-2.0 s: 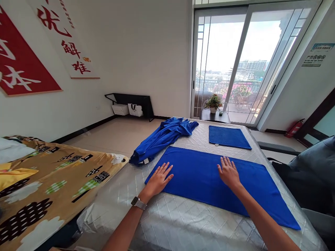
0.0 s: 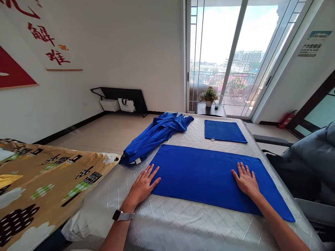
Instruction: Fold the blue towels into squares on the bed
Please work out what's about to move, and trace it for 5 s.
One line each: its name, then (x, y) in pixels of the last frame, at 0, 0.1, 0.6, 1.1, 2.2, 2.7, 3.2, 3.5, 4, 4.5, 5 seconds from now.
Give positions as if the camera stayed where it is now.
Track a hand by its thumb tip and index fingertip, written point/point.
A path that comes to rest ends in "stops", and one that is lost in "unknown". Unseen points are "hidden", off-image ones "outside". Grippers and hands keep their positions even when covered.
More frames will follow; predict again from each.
blue towel: (207, 175) (207, 175) (207, 175) (207, 175) (207, 175) (211, 175) (222, 179) (223, 181) (187, 177) (188, 176) (182, 159)
left hand: (160, 179)/(159, 167) (159, 179)/(159, 167) (173, 152)/(172, 147) (173, 151)/(172, 145) (265, 217)/(256, 206) (288, 219)/(284, 220) (310, 224)/(304, 217) (242, 201)/(232, 202) (150, 190)/(151, 192) (150, 192)/(152, 194) (144, 164)/(142, 163)
right hand: (233, 171)/(238, 163) (248, 173)/(255, 166) (210, 162)/(211, 154) (230, 161)/(230, 154) (260, 158)/(257, 158) (260, 155)/(258, 156) (272, 150)/(270, 152) (240, 144)/(237, 142) (172, 146)/(171, 146) (171, 147)/(170, 147) (211, 121)/(211, 120)

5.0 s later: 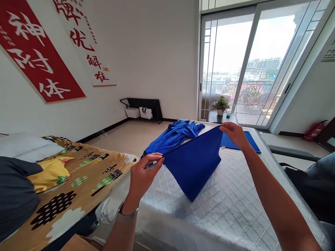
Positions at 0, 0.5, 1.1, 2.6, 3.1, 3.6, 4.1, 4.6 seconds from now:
blue towel: (193, 162) (221, 167) (298, 181) (215, 171) (226, 190) (227, 146) (217, 172) (216, 177)
left hand: (163, 159)/(161, 159) (180, 141)/(178, 138) (274, 206)/(287, 213) (183, 177)/(185, 174) (184, 159)/(184, 158) (189, 126)/(188, 125) (189, 182)/(189, 186) (183, 187)/(182, 189)
right hand: (220, 128)/(220, 127) (262, 129)/(259, 126) (323, 121)/(324, 118) (258, 206)/(252, 197) (293, 198)/(284, 188) (281, 143)/(278, 137) (254, 209)/(248, 207) (255, 218)/(248, 215)

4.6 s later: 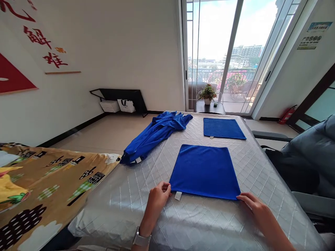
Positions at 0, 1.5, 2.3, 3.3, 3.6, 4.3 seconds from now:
left hand: (171, 184)/(172, 186) (189, 185)/(183, 169) (189, 182)/(186, 171) (187, 172)/(180, 160) (194, 165)/(188, 156) (193, 151)/(189, 146)
right hand: (243, 202)/(236, 200) (224, 191)/(228, 178) (221, 169)/(224, 160) (219, 159)/(221, 152) (218, 155)/(221, 148) (219, 154)/(221, 148)

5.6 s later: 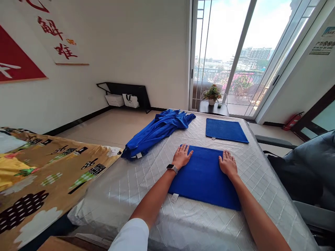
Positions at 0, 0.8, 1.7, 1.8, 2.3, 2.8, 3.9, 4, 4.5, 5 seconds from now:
left hand: (193, 151)/(190, 145) (215, 155)/(211, 150) (194, 152)/(190, 145) (193, 151)/(189, 145) (215, 165)/(215, 156) (195, 160)/(192, 151) (212, 158)/(208, 150) (201, 154)/(197, 147) (189, 152)/(183, 145) (189, 149)/(185, 142)
right hand: (220, 157)/(224, 151) (219, 158)/(223, 152) (219, 157)/(223, 151) (220, 157)/(223, 151) (220, 158)/(223, 151) (220, 157)/(223, 151) (220, 158)/(223, 151) (220, 157)/(223, 151) (222, 158)/(224, 152) (221, 168)/(224, 160)

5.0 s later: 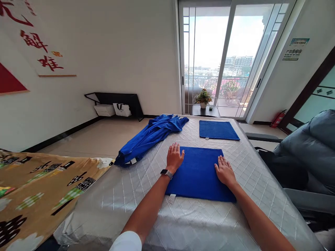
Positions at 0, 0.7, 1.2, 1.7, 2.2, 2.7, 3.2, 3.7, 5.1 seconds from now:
left hand: (184, 150)/(180, 144) (191, 168)/(186, 158) (181, 171)/(175, 160) (217, 180)/(213, 167) (187, 181)/(182, 167) (180, 182)/(174, 169) (223, 195)/(219, 177) (172, 191)/(168, 177) (204, 199)/(210, 197)
right hand: (216, 165)/(219, 157) (216, 165)/(219, 157) (216, 171)/(219, 162) (217, 177)/(220, 167) unknown

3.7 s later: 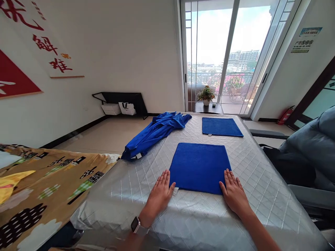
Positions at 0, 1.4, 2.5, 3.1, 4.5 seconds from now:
left hand: (175, 184)/(171, 172) (205, 192)/(211, 190) (180, 180)/(177, 166) (195, 172)/(191, 160) (186, 154)/(180, 148)

